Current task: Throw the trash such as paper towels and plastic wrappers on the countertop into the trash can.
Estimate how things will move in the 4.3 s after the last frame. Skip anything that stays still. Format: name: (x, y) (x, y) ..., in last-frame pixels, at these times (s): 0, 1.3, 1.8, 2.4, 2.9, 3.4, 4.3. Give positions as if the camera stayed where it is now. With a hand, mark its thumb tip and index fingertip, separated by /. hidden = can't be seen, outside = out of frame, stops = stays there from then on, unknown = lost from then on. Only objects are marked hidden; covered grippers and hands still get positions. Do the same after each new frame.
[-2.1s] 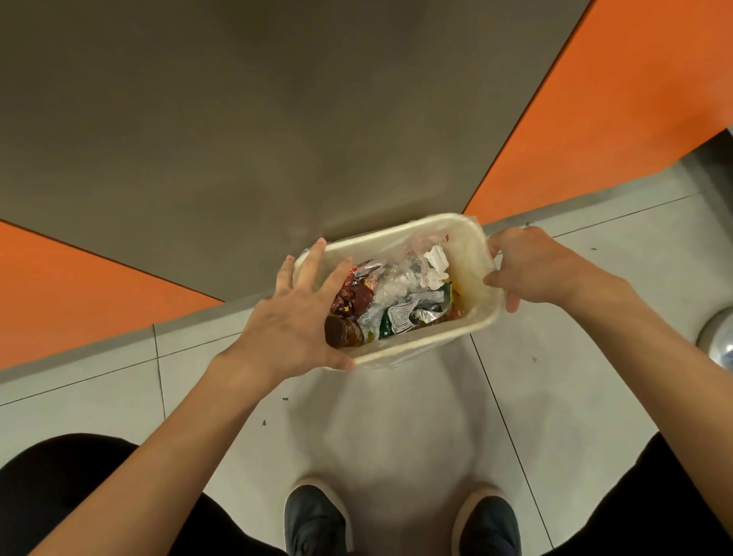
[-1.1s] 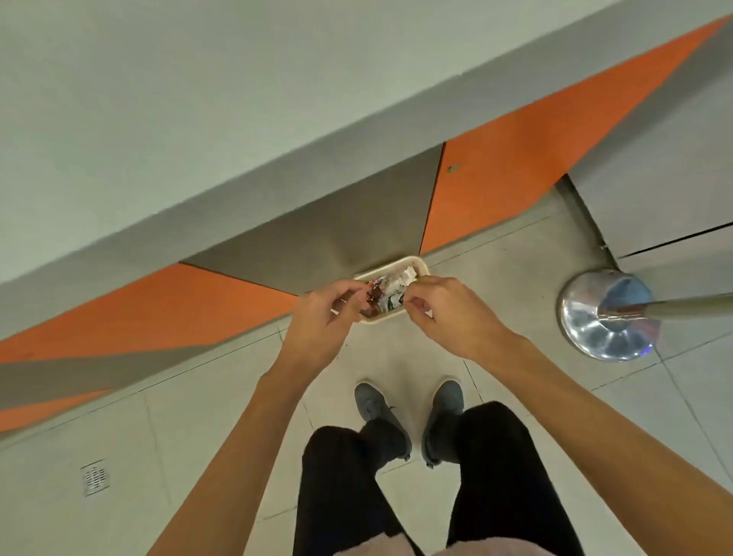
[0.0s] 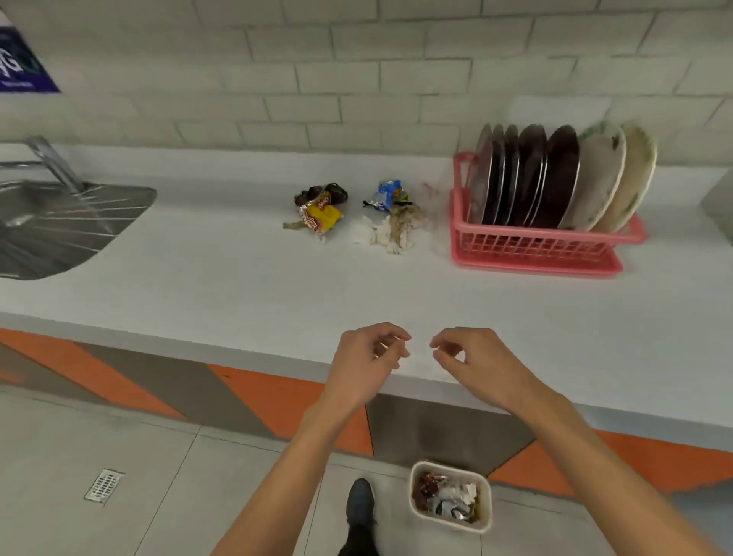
yellow and silver foil wrapper: (323, 216) (330, 201) (327, 204) (343, 215) (323, 201) (329, 203) (369, 209)
left hand: (399, 344)/(412, 341) (320, 214)/(320, 208) (345, 235)/(348, 231) (351, 247)/(358, 261) (340, 250)/(351, 244) (341, 239)/(351, 244) (340, 217)/(335, 206)
right hand: (436, 351)/(428, 349) (371, 256)/(382, 231) (326, 247)/(336, 225) (367, 249)/(353, 234) (331, 242)/(327, 218) (345, 240)/(338, 239) (369, 222)/(389, 233)

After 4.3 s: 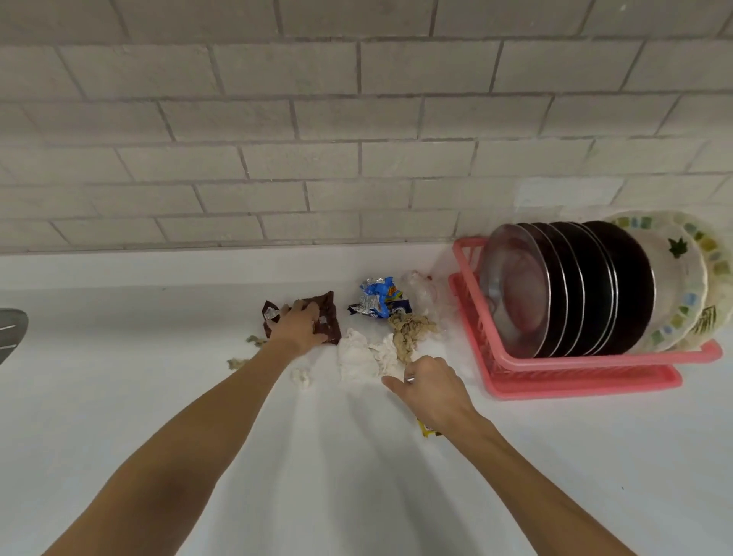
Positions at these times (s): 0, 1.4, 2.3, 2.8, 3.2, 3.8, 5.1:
yellow and silver foil wrapper: (425, 422) (404, 442) (388, 451) hidden hidden hidden hidden
dark brown plastic wrapper: (307, 318) (383, 410) (379, 394) (374, 402) (374, 411) (404, 439) (401, 436)
twisted brown paper strip: (244, 355) (244, 355) (244, 355) (244, 355) (244, 355) (244, 355) (310, 375)
left hand: (323, 338)/(313, 323) (374, 374)/(383, 370) (346, 341)/(367, 331) (342, 354)/(368, 348) (348, 368)/(370, 363) (299, 393)/(311, 383) (290, 380)/(299, 365)
right hand: (386, 376)/(421, 395) (357, 360)/(369, 350) (356, 367)/(349, 374) (355, 370)/(352, 388) (360, 372)/(364, 393) (394, 407)/(401, 423) (391, 403)/(402, 419)

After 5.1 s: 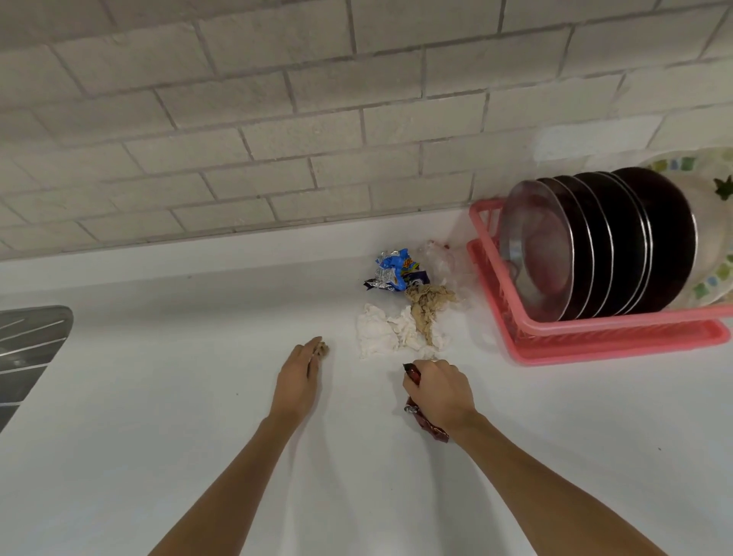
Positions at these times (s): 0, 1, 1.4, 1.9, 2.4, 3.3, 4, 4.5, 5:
dark brown plastic wrapper: (423, 405) (448, 439) (531, 530) outside outside outside outside outside outside
twisted brown paper strip: (320, 350) (380, 425) (462, 544) outside outside outside hidden hidden hidden
left hand: (312, 356)/(319, 341) (383, 420)/(400, 423) (440, 488)/(463, 505) outside outside outside outside outside outside
right hand: (412, 374)/(423, 389) (435, 407)/(448, 424) (503, 478)/(532, 512) outside outside outside outside outside outside

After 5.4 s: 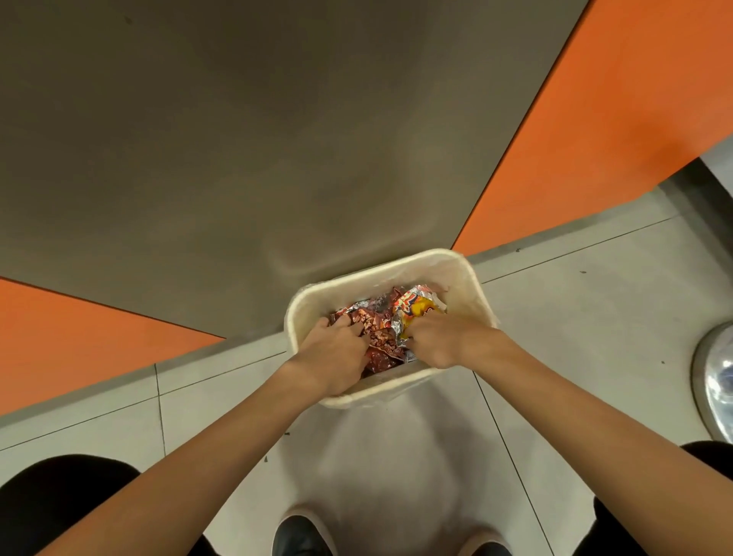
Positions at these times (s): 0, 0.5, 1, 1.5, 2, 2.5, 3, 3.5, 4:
yellow and silver foil wrapper: (415, 310) (430, 322) (430, 322) (430, 322) (430, 322) (430, 322) (430, 322) hidden hidden
left hand: (370, 350)/(366, 344) (377, 310)/(375, 316) (374, 278)/(376, 294) unknown
right hand: (416, 342)/(426, 356) (434, 304)/(434, 317) (417, 277)/(411, 283) unknown

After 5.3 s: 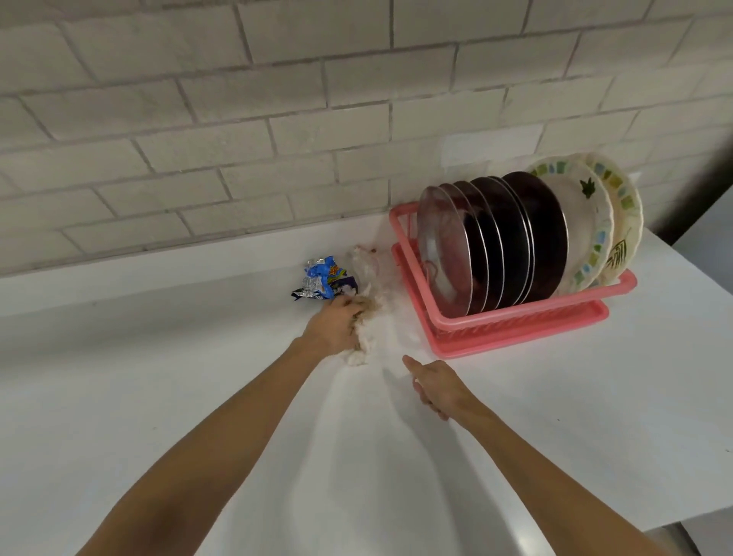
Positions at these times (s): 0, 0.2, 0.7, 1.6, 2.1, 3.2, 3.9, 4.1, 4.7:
crumpled brown and white paper towel wad: (362, 321) (357, 333) (364, 340) (409, 380) (408, 388) (411, 383) (413, 393) (412, 388) (413, 400)
crumpled white paper towel: (353, 353) (350, 360) (330, 380) (330, 380) (339, 375) (331, 386) (344, 414) (354, 421) (379, 417)
left hand: (355, 343)/(362, 310) (340, 343)/(350, 328) (359, 352)/(349, 333) (372, 402)/(385, 399) (362, 377)/(344, 345) (350, 381)/(352, 375) (365, 393)/(361, 412) (382, 397)/(367, 413) (401, 392)/(406, 400)
right hand: (406, 357)/(425, 386) (409, 365)/(430, 391) (393, 337)/(381, 341) (391, 354)/(401, 377) (396, 384)/(407, 382) (404, 352)/(404, 373) (398, 366)/(407, 384) (397, 357)/(402, 376) (388, 369)/(390, 378)

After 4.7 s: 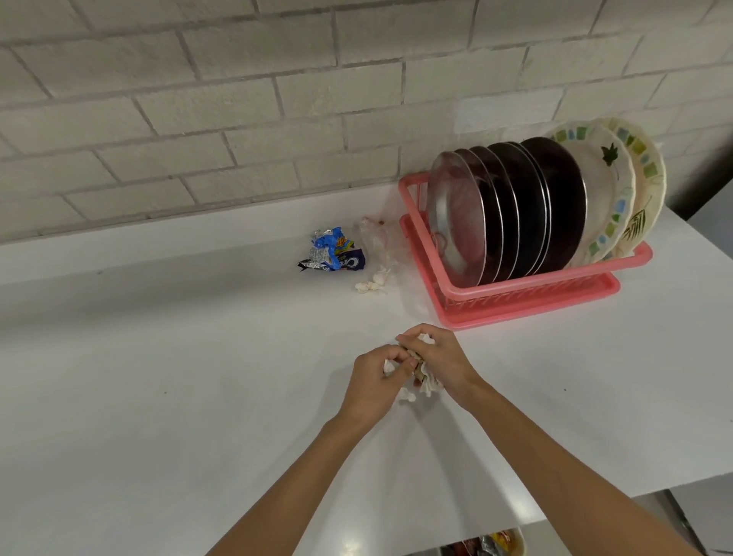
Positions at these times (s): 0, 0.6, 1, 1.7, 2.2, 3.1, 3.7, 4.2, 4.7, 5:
crumpled brown and white paper towel wad: (423, 367) (436, 390) (504, 457) outside outside outside (505, 535) (495, 532) (509, 534) (503, 536)
crumpled white paper towel: (396, 376) (401, 397) (474, 490) outside outside outside outside (468, 542) outside outside
left hand: (411, 360)/(416, 368) (423, 388)/(415, 391) (457, 422)/(461, 440) outside outside outside (479, 530)/(477, 544) (472, 524)/(472, 530) (484, 549)/(482, 549) (466, 549)/(467, 542)
right hand: (398, 337)/(399, 347) (415, 365)/(409, 369) (474, 411)/(486, 442) outside outside outside (498, 515)/(498, 524) (489, 516)/(488, 519) (502, 520)/(502, 523) (496, 528)/(497, 522)

